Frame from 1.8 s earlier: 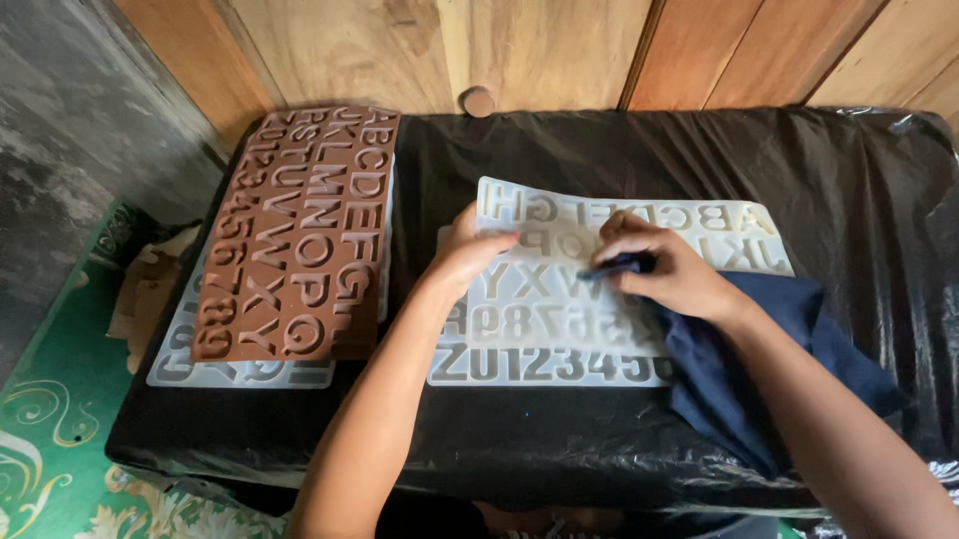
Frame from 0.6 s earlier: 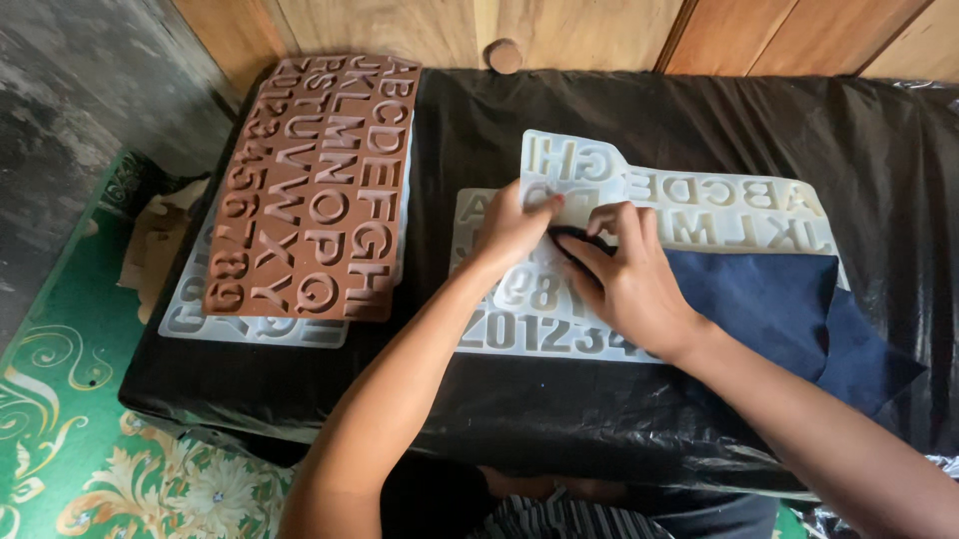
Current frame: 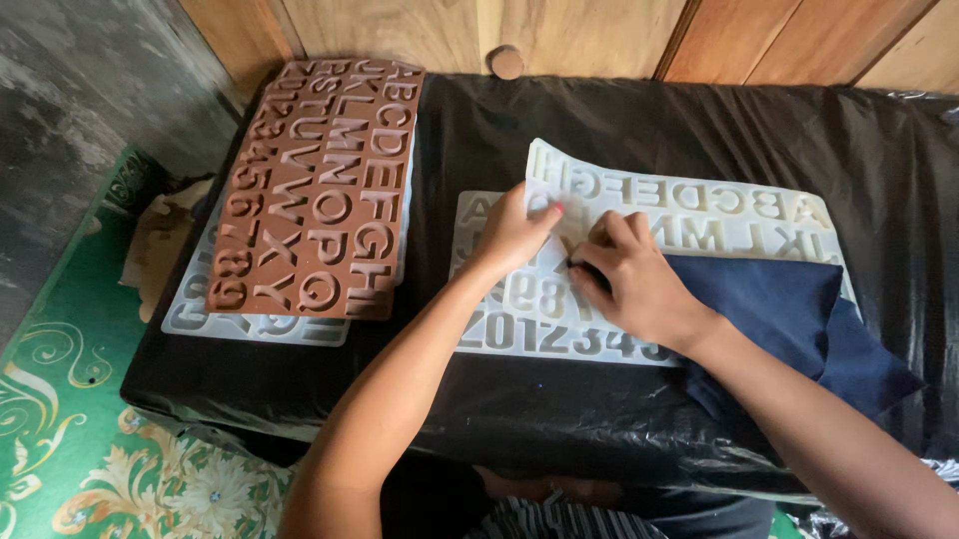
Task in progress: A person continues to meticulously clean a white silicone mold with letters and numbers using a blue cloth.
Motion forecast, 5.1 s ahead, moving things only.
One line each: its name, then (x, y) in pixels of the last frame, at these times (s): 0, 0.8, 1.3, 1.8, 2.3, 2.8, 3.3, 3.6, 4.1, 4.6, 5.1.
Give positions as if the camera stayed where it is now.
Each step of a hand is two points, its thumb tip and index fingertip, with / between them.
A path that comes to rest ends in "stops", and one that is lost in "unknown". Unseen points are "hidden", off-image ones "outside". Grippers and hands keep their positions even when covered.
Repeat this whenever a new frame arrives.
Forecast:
left hand: (560, 207)/(550, 199) (562, 205)/(555, 200) (577, 217)/(558, 192) (574, 229)/(559, 193) (573, 225)/(563, 195) stops
right hand: (572, 272)/(585, 272) (579, 256)/(578, 247) (576, 251)/(586, 234) (582, 249)/(590, 237) (595, 244)/(598, 232) (614, 226)/(620, 218) (587, 246)/(584, 236) (577, 269)/(566, 240) (581, 266)/(567, 250) (586, 276)/(585, 266) (580, 259)/(590, 238)

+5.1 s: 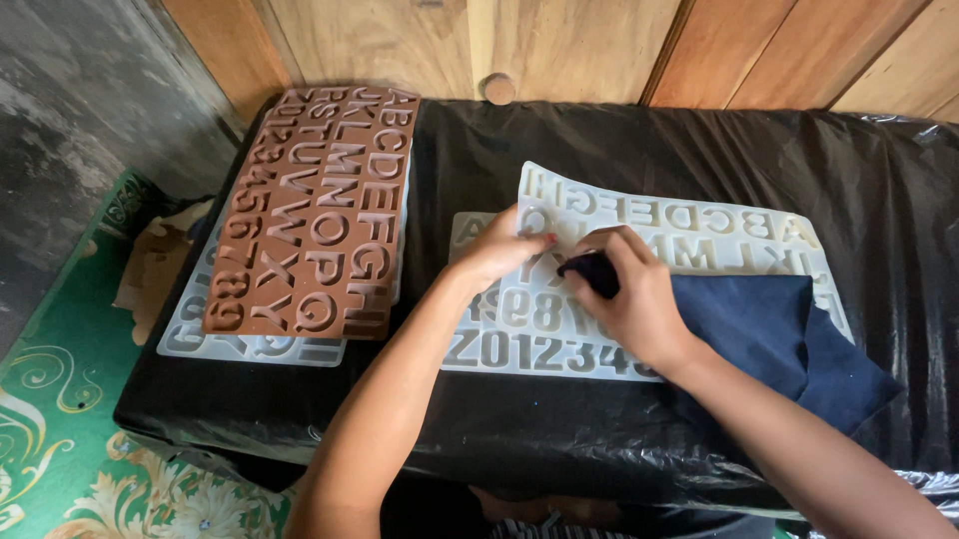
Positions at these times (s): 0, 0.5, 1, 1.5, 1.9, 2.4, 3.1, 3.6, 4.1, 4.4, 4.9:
right hand: (572, 277)/(581, 257) (560, 281)/(564, 279) (574, 263)/(584, 255) (556, 273)/(567, 271) (553, 289)/(556, 278) (564, 276)/(572, 268) (565, 254)/(573, 241) (571, 276)/(575, 285) (584, 295)/(592, 287) (592, 254)/(588, 246) (550, 294)/(542, 287)

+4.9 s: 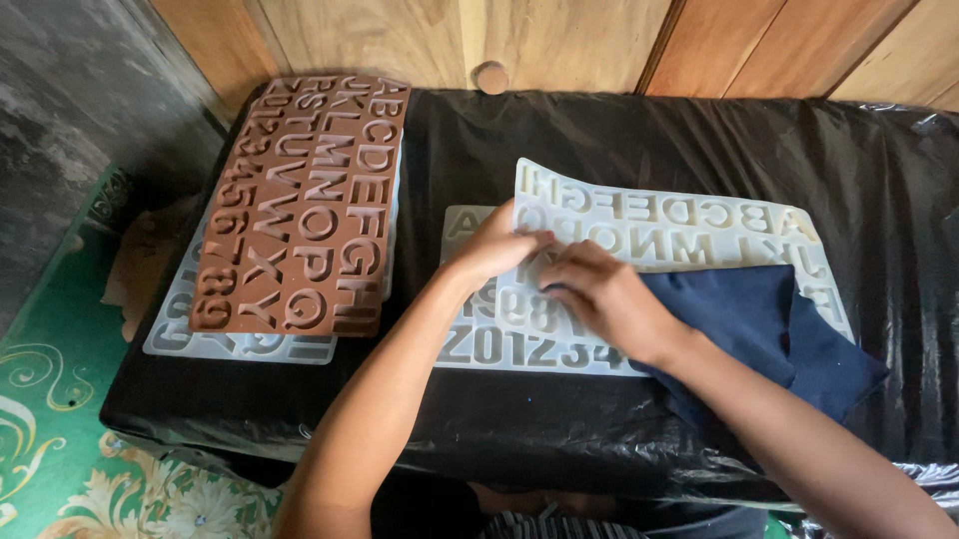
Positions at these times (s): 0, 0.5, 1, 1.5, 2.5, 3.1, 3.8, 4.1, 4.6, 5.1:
white silicone alphabet mold: (659, 262) (663, 262) (672, 260) (683, 257) (700, 257) (687, 260) stops
dark blue cloth: (745, 334) (758, 337) (781, 340) (763, 333) (763, 333) (756, 333) (755, 334) (757, 335) (764, 340) (758, 329)
left hand: (554, 242)/(546, 216) (555, 244)/(549, 214) (549, 193)/(554, 187) (574, 212)/(621, 204) (610, 254)/(592, 165) (546, 218)/(569, 175) (561, 213)/(587, 219) (557, 221)/(591, 230) (558, 204)/(588, 218) (558, 215)/(587, 230)
right hand: (543, 290)/(536, 283) (575, 265)/(556, 257) (642, 202)/(636, 195) (605, 228)/(615, 220) (596, 241)/(596, 231) (568, 284)/(577, 230) (580, 269)/(553, 266) (593, 247)/(566, 245) (619, 230)/(593, 220) (572, 264)/(557, 253)

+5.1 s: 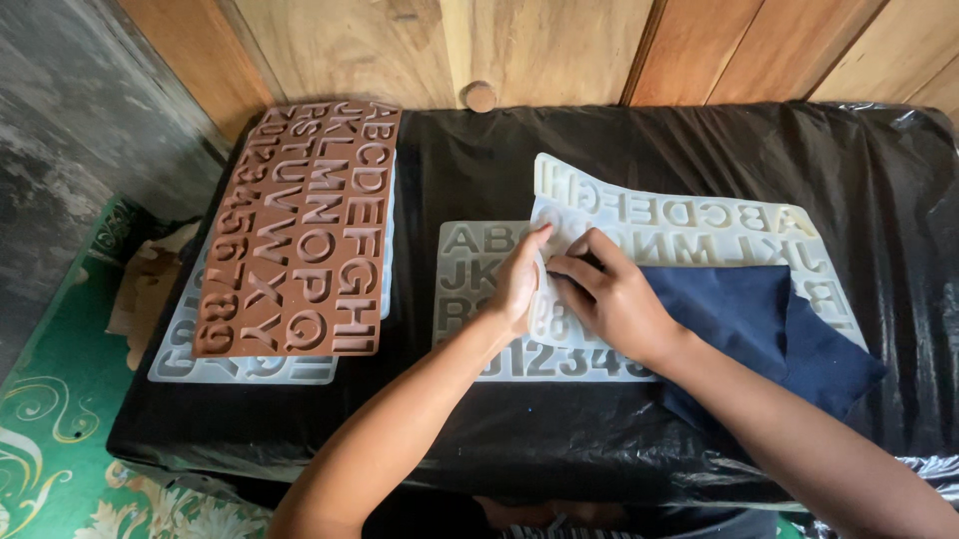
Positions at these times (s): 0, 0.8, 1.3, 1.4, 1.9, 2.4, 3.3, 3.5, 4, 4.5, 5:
left hand: (548, 226)/(578, 239) (558, 214)/(580, 207) (545, 219)/(546, 219) (544, 219)/(549, 218) (543, 219)/(567, 226) (538, 207)/(546, 205) (542, 226)/(560, 215) (536, 225)/(555, 217) (541, 208)/(557, 211) (532, 212)/(538, 214) (545, 222)/(554, 213)
right hand: (563, 274)/(548, 263) (561, 260)/(561, 251) (540, 294)/(543, 283) (539, 296)/(544, 285) (544, 303)/(551, 293) (602, 241)/(600, 237) (566, 268)/(560, 258) (559, 277)/(555, 269) (553, 281)/(544, 272) (551, 288)/(547, 284) (560, 260)/(562, 253)

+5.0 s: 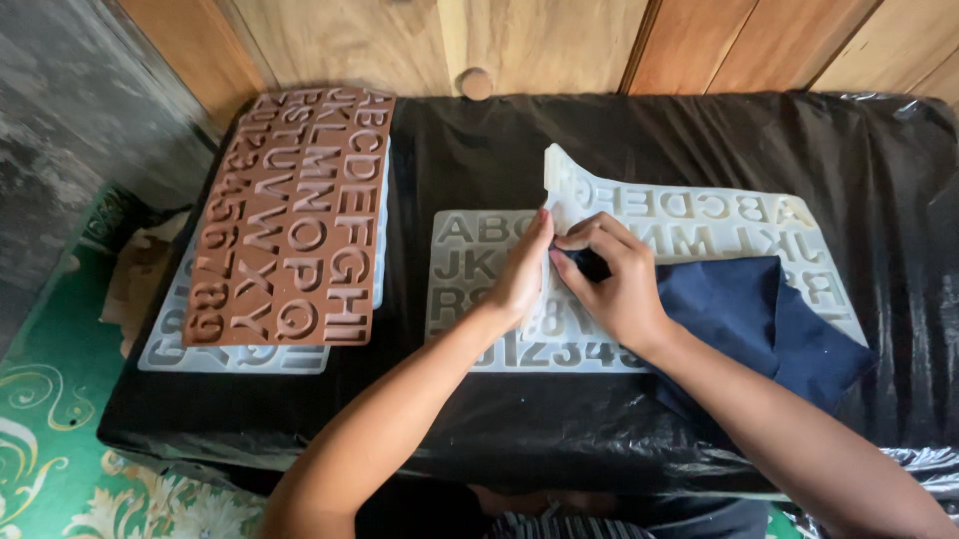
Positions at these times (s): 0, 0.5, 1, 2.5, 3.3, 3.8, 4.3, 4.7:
white silicone alphabet mold: (677, 259) (674, 256) (676, 259) (688, 265) (704, 255) (701, 256) (707, 251) (696, 257)
dark blue cloth: (739, 323) (730, 319) (743, 329) (749, 319) (770, 327) (769, 331) (751, 321) (732, 331)
left hand: (542, 211)/(551, 202) (524, 208)/(534, 204) (523, 203)/(551, 204) (539, 291)/(561, 220) (606, 255)/(599, 195) (549, 205)/(578, 197) (560, 228)/(612, 237) (551, 203)/(551, 251)
right hand: (556, 250)/(558, 243) (544, 282)/(527, 268) (581, 238)/(582, 228) (780, 154)/(776, 158) (657, 199)/(661, 195) (651, 187)/(660, 184) (575, 232)/(577, 230) (546, 310)/(532, 286)

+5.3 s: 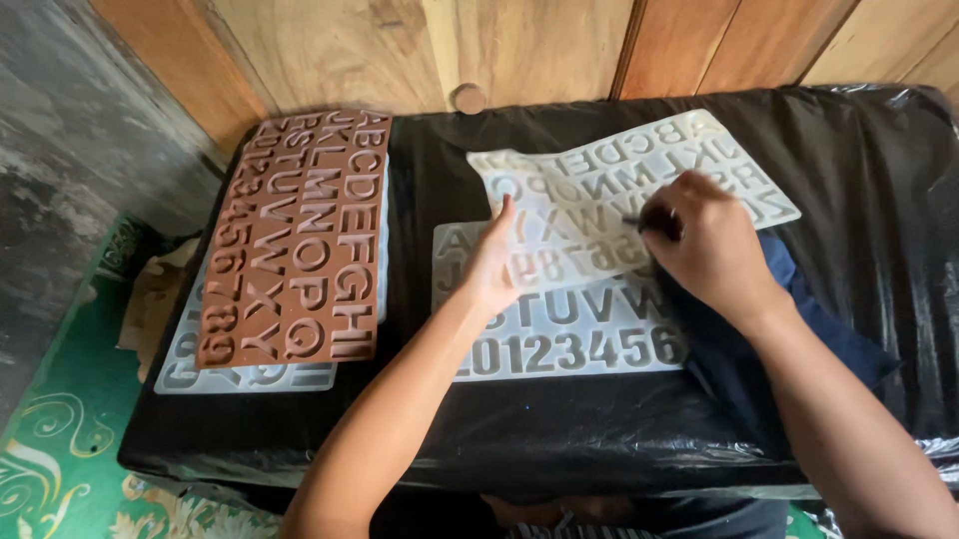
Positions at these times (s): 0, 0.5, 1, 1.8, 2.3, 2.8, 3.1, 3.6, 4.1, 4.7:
dark blue cloth: (757, 337) (733, 318) (725, 311) (722, 313) (715, 314) (717, 313) (716, 312) (714, 313) (730, 311) (731, 312)
left hand: (506, 189)/(534, 209) (524, 201)/(577, 218) (511, 205)/(569, 231) (505, 205)/(562, 235) (507, 194)/(537, 230) (496, 208)/(527, 226) (495, 218)/(532, 226) (490, 208)/(541, 216) (501, 203)/(563, 213) (514, 212)/(568, 233)
right hand: (652, 232)/(652, 214) (583, 240)/(577, 244) (550, 277)/(547, 264) (545, 297)/(541, 284) (542, 296)/(531, 290) (551, 287)/(569, 295) (555, 284)/(560, 283) (551, 291)/(548, 281) (553, 277)/(554, 268) (552, 286)/(536, 292)

